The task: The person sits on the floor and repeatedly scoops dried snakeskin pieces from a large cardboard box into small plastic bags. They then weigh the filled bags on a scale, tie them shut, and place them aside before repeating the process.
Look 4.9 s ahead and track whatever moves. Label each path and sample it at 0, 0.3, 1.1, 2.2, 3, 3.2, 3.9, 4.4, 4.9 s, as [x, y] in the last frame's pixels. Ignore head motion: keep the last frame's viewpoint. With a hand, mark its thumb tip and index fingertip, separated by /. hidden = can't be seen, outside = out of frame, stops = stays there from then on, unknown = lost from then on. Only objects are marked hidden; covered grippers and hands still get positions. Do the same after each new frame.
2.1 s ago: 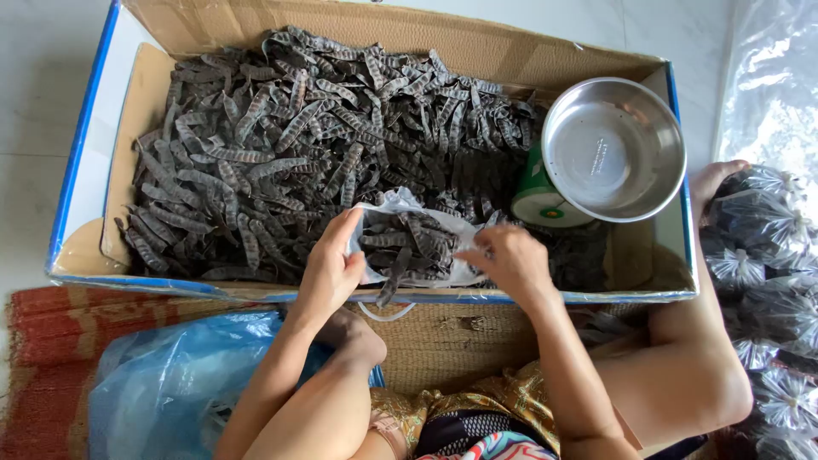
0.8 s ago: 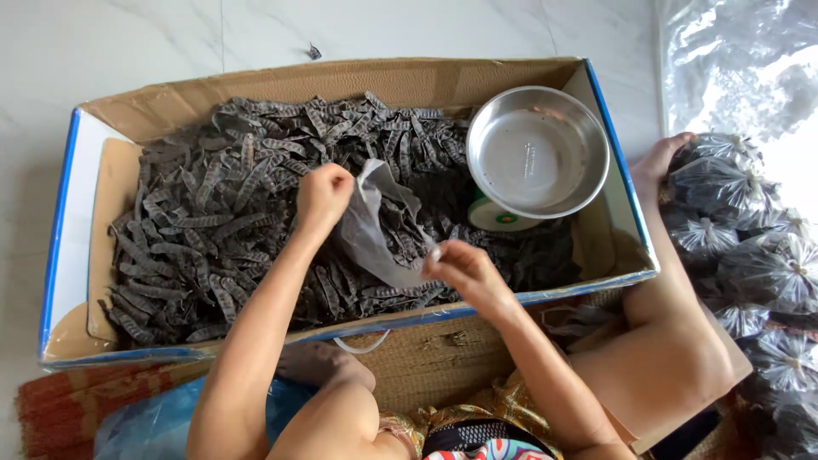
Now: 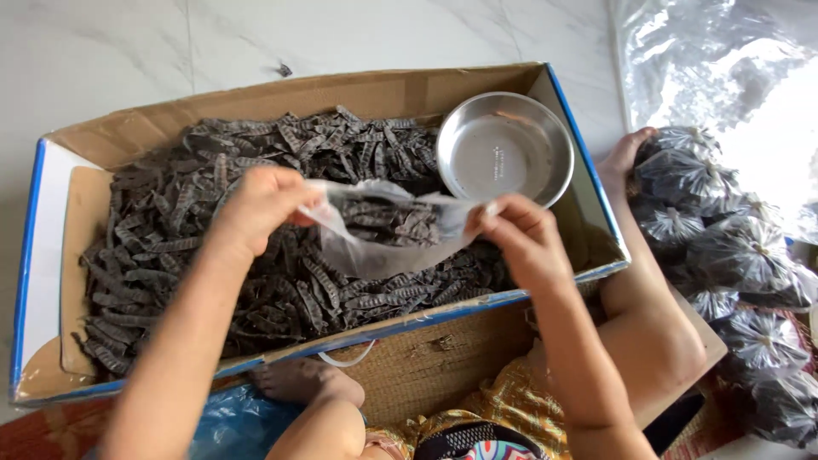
small translucent plastic bag: [387, 230] [486, 151] [508, 143] [505, 131] [498, 130] [501, 131] [500, 147] [491, 139] [490, 139]
handful of dark dried pieces: hidden hidden hidden hidden [380, 255] [400, 251] [542, 80] [503, 116] [492, 114]
left hand: [320, 189]/[318, 204] [412, 33]/[411, 53] [470, 106]/[458, 107] [453, 97]/[447, 103] [449, 98]/[448, 106] [452, 97]/[451, 105] [453, 96]/[454, 105] [443, 87]/[448, 96] [449, 90]/[452, 96]
right hand: [488, 220]/[483, 217] [629, 111]/[624, 109] [407, 273]/[422, 236] [373, 276]/[368, 223] [397, 264]/[392, 249] [412, 260]/[410, 238] [534, 98]/[536, 83] [516, 132]/[523, 106] [507, 128]/[504, 103]

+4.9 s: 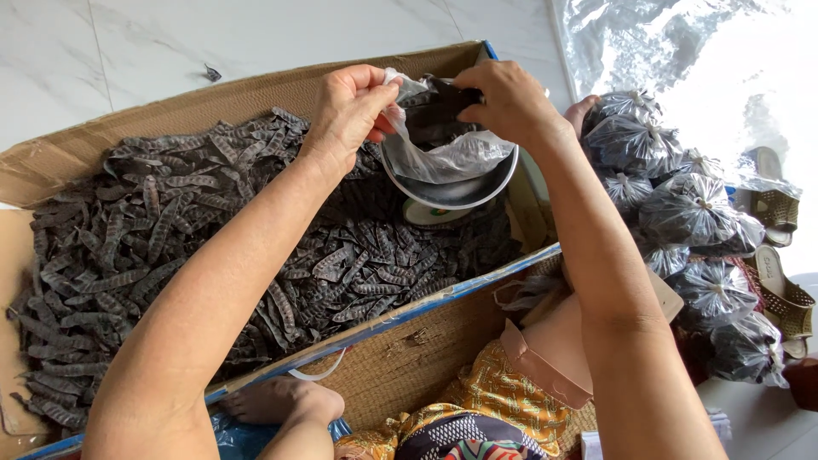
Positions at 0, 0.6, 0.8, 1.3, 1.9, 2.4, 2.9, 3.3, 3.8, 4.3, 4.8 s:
small translucent plastic bag: [445, 134] [455, 128] [454, 129] [455, 124] [448, 125] [446, 134] [449, 125] [445, 119] [297, 254] [287, 335] [292, 313]
handful of dark dried pieces: hidden hidden hidden hidden [330, 257] [448, 82] hidden hidden hidden hidden hidden
left hand: [395, 84]/[399, 90] [404, 97]/[397, 98] [409, 95]/[397, 100] [406, 102]/[398, 106] [397, 104]/[386, 110] [393, 100]/[389, 104] [385, 95]/[384, 98] [371, 66]/[372, 70] [152, 248]/[160, 248] [228, 341]/[233, 335] [234, 331]/[242, 335]
right hand: [462, 118]/[457, 92] [515, 97]/[543, 65] [517, 111]/[553, 88] [368, 293]/[344, 243] [356, 263]/[354, 253] [468, 101]/[473, 88] [499, 111]/[521, 92] [549, 51]/[536, 65] [407, 177]/[402, 187] [306, 314]/[293, 284] [281, 349]/[265, 334]

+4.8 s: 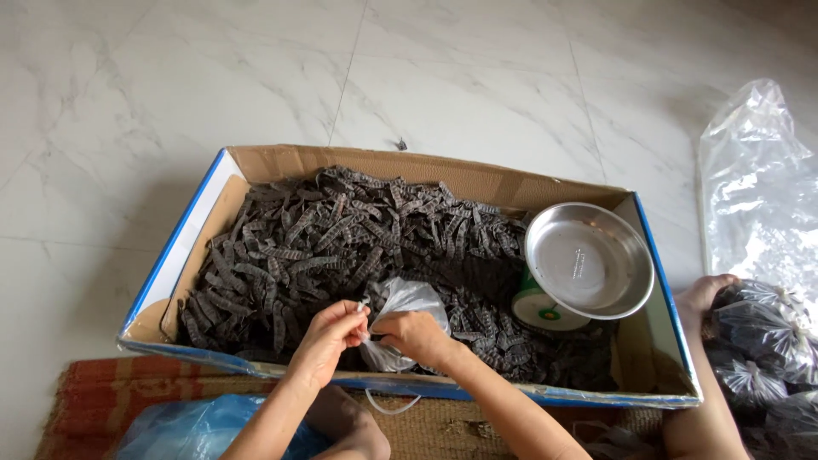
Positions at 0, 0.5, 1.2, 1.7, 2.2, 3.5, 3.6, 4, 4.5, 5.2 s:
small translucent plastic bag: [404, 319] [381, 324] [392, 312] [383, 322] [388, 319] [432, 342] [437, 342] [449, 349] [458, 346] [451, 338]
left hand: [361, 311]/[365, 317] [314, 297]/[316, 298] [346, 295]/[347, 299] [338, 295]/[340, 304] [351, 304]/[349, 302] [428, 324]/[421, 317] [435, 324]/[426, 316] [448, 324]/[446, 327] [460, 340]/[450, 326] [429, 313]/[419, 327]
right hand: [382, 345]/[376, 327] [448, 301]/[435, 303] [407, 285]/[409, 265] [403, 333]/[390, 317] [419, 308]/[409, 299] [443, 332]/[441, 333] [450, 317]/[441, 317] [457, 329]/[462, 326] [459, 320]/[456, 327] [474, 333]/[475, 328]

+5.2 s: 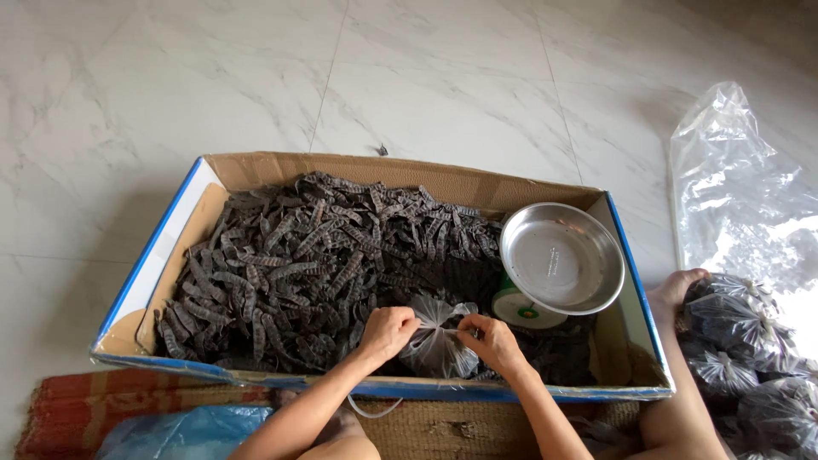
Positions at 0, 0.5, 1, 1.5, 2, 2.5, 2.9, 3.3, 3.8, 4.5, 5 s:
left hand: [415, 316]/[405, 330] [438, 319]/[436, 330] [447, 337]/[446, 329] [440, 330]/[437, 334] [437, 328]/[438, 326] [436, 335]/[435, 337] [436, 331]/[435, 331] [443, 329]/[444, 329] [445, 328]/[442, 331] [440, 328]/[433, 333] [424, 327]/[423, 325]
right hand: [460, 334]/[461, 328] [454, 342]/[457, 334] [446, 335]/[446, 328] [438, 337]/[441, 324] [443, 327]/[446, 326] [445, 331]/[443, 334] [443, 337]/[443, 331] [450, 326]/[449, 330] [454, 327]/[448, 327] [453, 334]/[450, 330] [447, 334]/[457, 321]

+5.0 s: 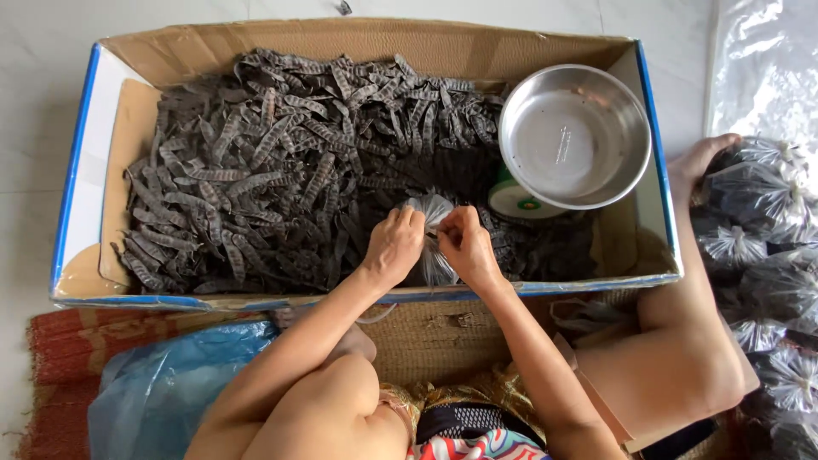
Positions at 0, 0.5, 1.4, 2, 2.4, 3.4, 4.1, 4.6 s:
small translucent plastic bag: [429, 243] [436, 227] outside hidden hidden hidden hidden hidden
small translucent plastic bag: hidden hidden hidden hidden hidden hidden [305, 213] [369, 225]
right hand: [441, 234]/[452, 219] [447, 221]/[456, 211] outside [795, 273]/[813, 268] [730, 244]/[747, 238] [450, 314]/[445, 292] [426, 278]/[413, 281] [369, 254]/[371, 221]

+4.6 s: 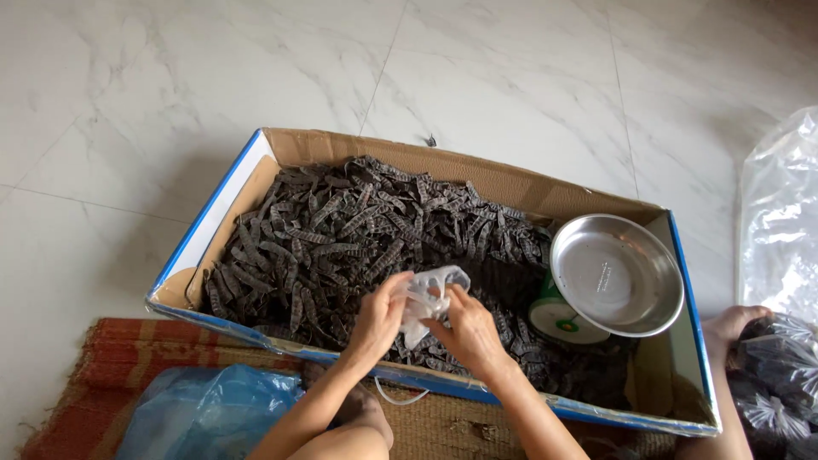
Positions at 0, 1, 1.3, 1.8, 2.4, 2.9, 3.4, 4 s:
small translucent plastic bag: [429, 299] [431, 314] [435, 331] [440, 333] [431, 336] [470, 331] [448, 335] [441, 324]
handful of dark dried pieces: hidden hidden hidden hidden hidden hidden [432, 275] [432, 310]
left hand: [403, 297]/[408, 278] [410, 321]/[408, 278] [399, 307]/[406, 295] [407, 332]/[416, 315] [406, 328]/[417, 308] [425, 336]/[428, 314] [410, 336]/[419, 319] [405, 336]/[415, 304]
right hand: [428, 322]/[435, 294] [430, 366]/[429, 358] [460, 334]/[475, 325] [424, 281]/[419, 274] [388, 240]/[384, 234] [343, 288]/[315, 249] [444, 280]/[439, 266] [435, 309]/[434, 307]

